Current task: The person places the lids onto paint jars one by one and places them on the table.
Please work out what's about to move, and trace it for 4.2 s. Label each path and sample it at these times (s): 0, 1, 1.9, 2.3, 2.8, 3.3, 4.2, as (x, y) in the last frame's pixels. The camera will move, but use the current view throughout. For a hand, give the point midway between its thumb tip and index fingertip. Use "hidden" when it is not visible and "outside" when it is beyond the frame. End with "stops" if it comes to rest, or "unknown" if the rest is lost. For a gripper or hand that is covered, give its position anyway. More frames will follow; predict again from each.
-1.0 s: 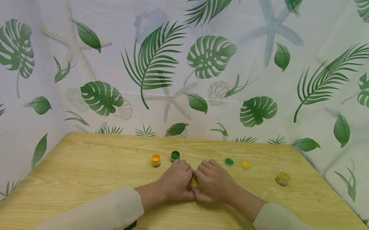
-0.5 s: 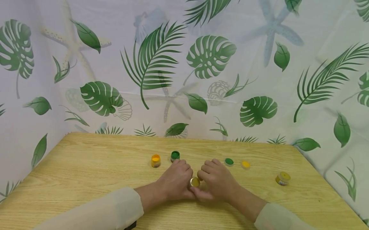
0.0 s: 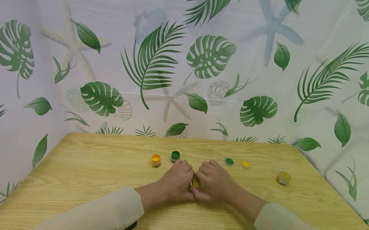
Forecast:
left hand: (198, 181) (200, 186) (171, 175) (156, 172) (155, 165) (163, 160) (163, 161)
right hand: (201, 179) (201, 179) (228, 180) (245, 176) (255, 170) (252, 163) (246, 163)

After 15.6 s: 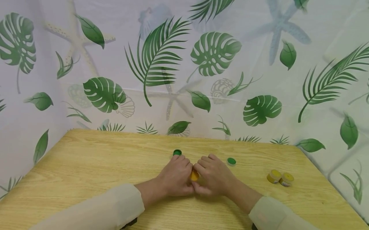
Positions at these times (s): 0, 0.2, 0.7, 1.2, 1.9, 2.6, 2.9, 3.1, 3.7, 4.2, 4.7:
bright yellow paint jar: (194, 179) (195, 179) (196, 180) (197, 181) (199, 180) (203, 179) (210, 178) (216, 178) (242, 178) (259, 178) hidden
bright yellow lid: (195, 175) (195, 175) (197, 177) (197, 177) (199, 177) (202, 176) (209, 175) (215, 175) (242, 175) (258, 175) hidden
left hand: (197, 174) (197, 174) (198, 176) (198, 179) (200, 178) (193, 178) (183, 174) (177, 174) (168, 174) (168, 173) (173, 166)
right hand: (200, 172) (200, 172) (201, 173) (203, 174) (204, 173) (207, 173) (213, 171) (218, 171) (241, 170) (256, 170) (262, 172)

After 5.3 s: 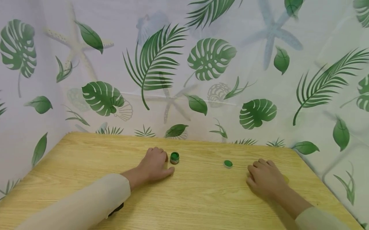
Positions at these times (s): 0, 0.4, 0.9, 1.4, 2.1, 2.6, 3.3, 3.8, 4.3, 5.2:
green paint jar: (175, 158) (175, 158) (176, 159) (176, 162) (177, 168) (184, 179) (189, 181) (190, 182) stops
green lid: (228, 164) (228, 164) (228, 163) (227, 165) (223, 169) (212, 176) (202, 177) (194, 176) (194, 180) (195, 181)
left hand: (177, 161) (179, 159) (181, 159) (181, 161) (182, 167) (189, 177) (194, 177) (194, 179) (196, 181) (197, 180)
right hand: (250, 171) (237, 164) (231, 158) (229, 160) (226, 166) (215, 173) (206, 173) (200, 172) (199, 176) (200, 176)

